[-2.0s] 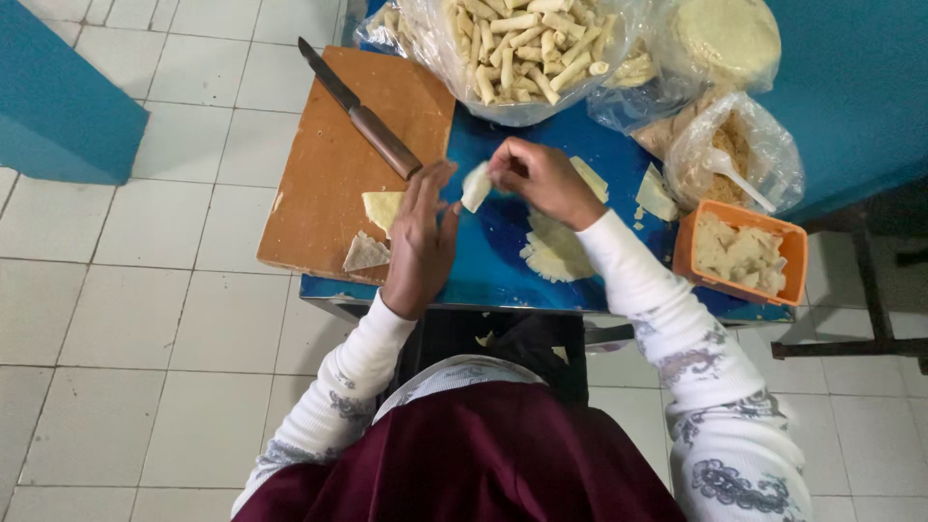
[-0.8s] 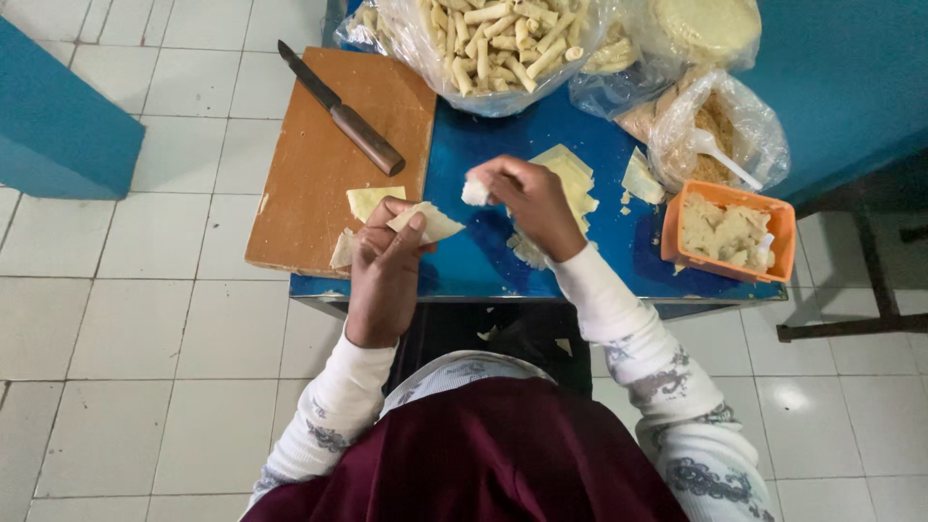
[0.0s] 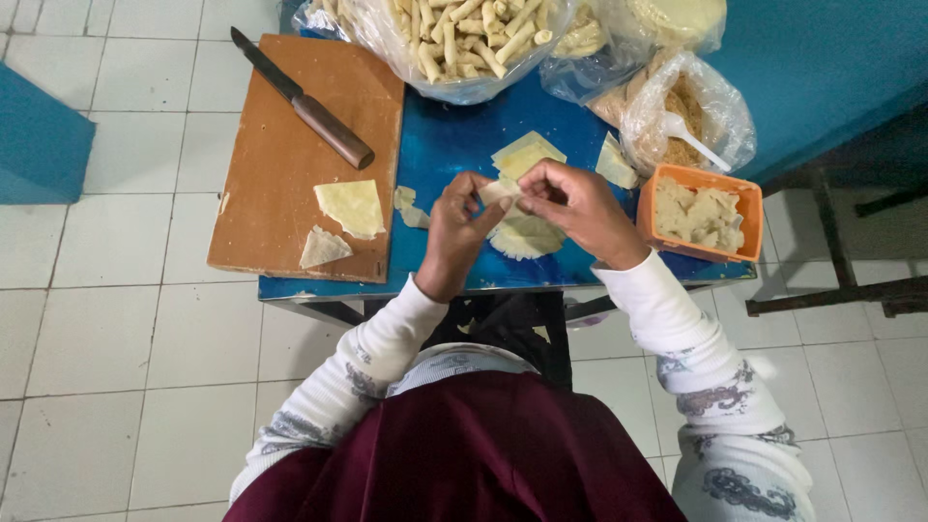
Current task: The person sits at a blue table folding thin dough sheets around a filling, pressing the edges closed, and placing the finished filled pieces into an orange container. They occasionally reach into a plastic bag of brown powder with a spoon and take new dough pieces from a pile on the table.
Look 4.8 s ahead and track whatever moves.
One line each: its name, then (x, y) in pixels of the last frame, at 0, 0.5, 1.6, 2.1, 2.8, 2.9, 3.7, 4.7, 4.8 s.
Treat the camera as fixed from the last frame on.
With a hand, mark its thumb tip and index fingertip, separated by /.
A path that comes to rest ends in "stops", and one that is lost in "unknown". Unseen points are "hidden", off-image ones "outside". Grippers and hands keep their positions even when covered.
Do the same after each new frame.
thin translucent dough piece: (499, 191) (521, 246) (522, 247) (502, 236) (430, 212) stops
white plastic powder spoon: (690, 139) (690, 139) (690, 129) (681, 138) (686, 148) (682, 149) (553, 229) (580, 219) (659, 184)
left hand: (510, 199)/(494, 191) (491, 240)/(502, 227) (509, 253)/(497, 232) (481, 235)/(477, 241) (489, 241)/(484, 240) (486, 234)/(483, 240) (500, 244)/(492, 212) (496, 239)/(494, 228) (495, 234)/(493, 230)
right hand: (518, 203)/(521, 193) (547, 258)/(537, 248) (702, 135)/(702, 131) (697, 141)/(692, 134) (695, 136)/(691, 139) (688, 139)/(684, 137) (572, 232)/(569, 227) (604, 245)/(601, 230) (677, 218)/(675, 199)

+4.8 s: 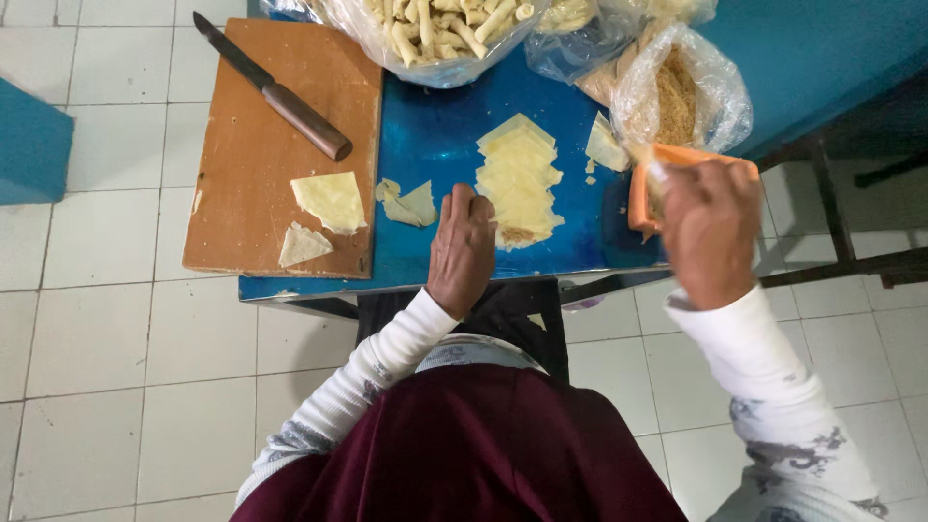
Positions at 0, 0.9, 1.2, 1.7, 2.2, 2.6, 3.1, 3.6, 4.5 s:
white plastic powder spoon: (652, 165) (704, 127) stops
left hand: (485, 222)/(483, 219) (489, 236)/(495, 221) (492, 232)/(496, 222) (486, 233)/(488, 214) (479, 226)/(493, 219) (487, 223)/(493, 215) (491, 234)/(477, 203) (486, 214)/(482, 216) (496, 241)/(482, 202)
right hand: (672, 200)/(669, 180) (544, 237)/(554, 231) (549, 243)/(541, 225) (552, 246)/(551, 226) (540, 232)/(510, 212) (547, 229)/(513, 212) (551, 232)/(550, 210) (545, 235)/(557, 222) (547, 247)/(554, 240)

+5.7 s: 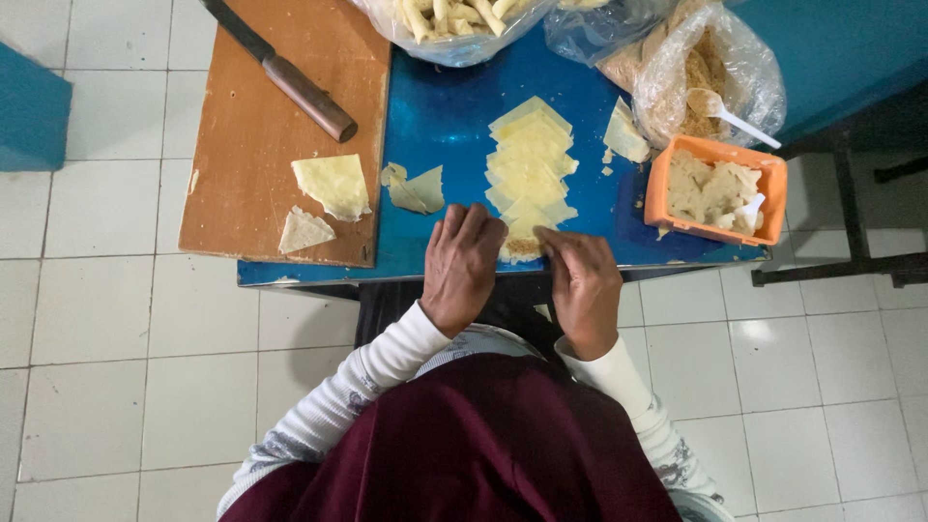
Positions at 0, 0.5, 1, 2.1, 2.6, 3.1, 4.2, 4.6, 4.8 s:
pale yellow dough wrapper: (522, 241) (507, 240) (503, 239) (515, 237) (521, 236) stops
left hand: (493, 246)/(501, 231) (480, 232)/(485, 225) (478, 239)/(487, 222) (481, 240)/(503, 223) (494, 242)/(510, 224) (498, 251)/(511, 232) (507, 235)/(507, 233) (489, 242)/(475, 224) (483, 230)/(478, 225)
right hand: (553, 248)/(543, 226) (556, 255)/(524, 226) (532, 230)/(498, 211) (540, 232)/(527, 221) (533, 225)/(535, 218) (550, 252)/(545, 233) (561, 232)/(547, 222) (565, 237)/(570, 224) (558, 233)/(566, 231)

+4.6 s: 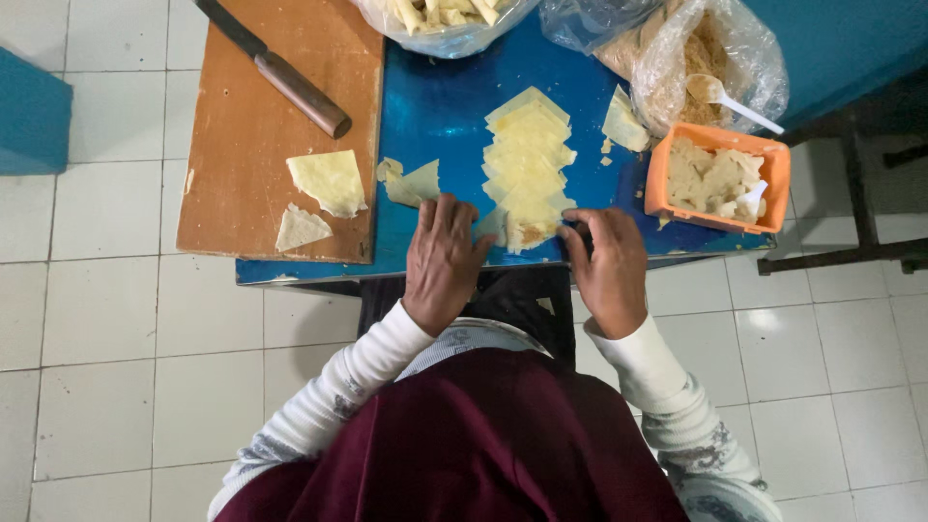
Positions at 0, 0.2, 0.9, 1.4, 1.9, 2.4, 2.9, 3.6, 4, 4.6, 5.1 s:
left hand: (489, 236)/(475, 218) (483, 224)/(477, 220) (489, 224)/(487, 215) (493, 229)/(488, 202) (496, 222)/(496, 214) (516, 261)/(519, 219) (512, 226)/(514, 223) (514, 238)/(516, 211) (519, 240)/(513, 233) (519, 240)/(522, 218) (518, 240)/(512, 236)
right hand: (565, 229)/(570, 216) (559, 226)/(566, 223) (561, 228)/(572, 228) (561, 229)/(556, 220) (562, 246)/(562, 211) (554, 245)/(541, 232) (536, 249)/(541, 225) (531, 239)/(534, 223) (531, 240)/(534, 229) (532, 230)/(535, 220) (528, 248)/(530, 235)

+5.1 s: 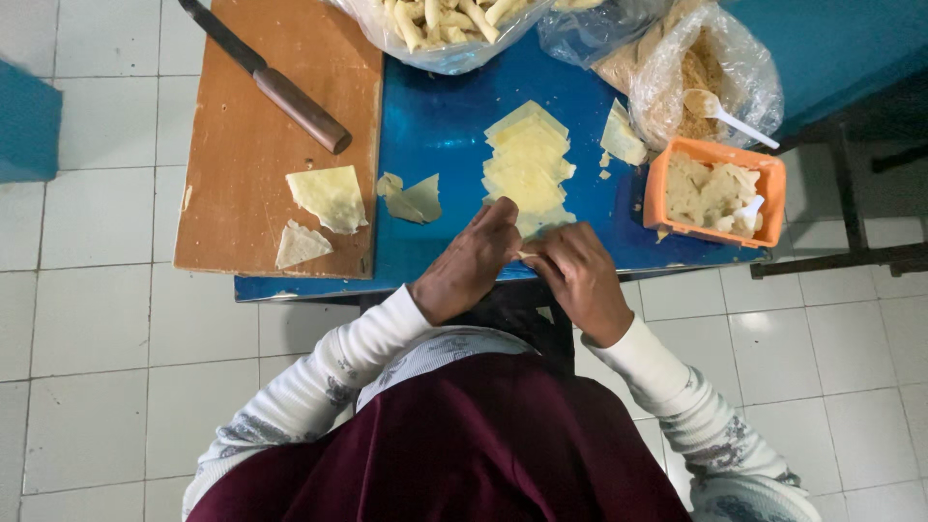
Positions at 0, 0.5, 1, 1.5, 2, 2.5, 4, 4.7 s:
white plastic powder spoon: (729, 120) (729, 120) (729, 120) (729, 120) (729, 120) (729, 120) (718, 107) (708, 113)
pale yellow dough wrapper: (526, 249) (524, 246) (526, 244) (533, 229) (534, 215) (531, 228) hidden hidden
left hand: (516, 251)/(511, 247) (515, 255)/(516, 240) (513, 245)/(510, 240) (512, 232)/(524, 218) (501, 236)/(509, 188) (516, 227)/(510, 214) (491, 203)/(480, 184) (477, 184)/(482, 176)
right hand: (527, 259)/(529, 246) (531, 256)/(534, 242) (535, 253)/(541, 244) (549, 246)/(544, 222) (557, 228)/(551, 207) (552, 244)/(546, 223) (727, 99)/(722, 107) (716, 115)/(713, 104)

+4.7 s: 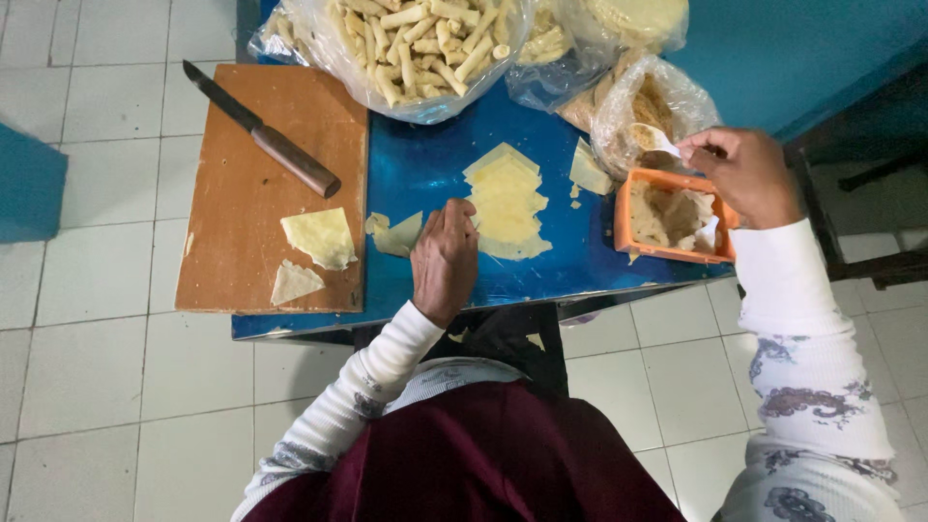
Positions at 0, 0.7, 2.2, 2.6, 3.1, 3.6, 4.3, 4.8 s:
white plastic powder spoon: (668, 145) (530, 238) (663, 150) stops
left hand: (462, 220)/(466, 212) (474, 239)/(485, 211) (481, 230)/(488, 203) (490, 234)/(497, 201) (505, 268)/(506, 233) (503, 222)/(502, 222) (510, 227)/(507, 221) (505, 220)/(502, 222)
right hand: (677, 146)/(674, 137) (551, 249)/(550, 245) (545, 242)/(555, 235) (544, 242)/(540, 231) (538, 250)/(531, 241) (530, 230)/(526, 222) (524, 230)/(523, 223) (528, 239)/(522, 225)

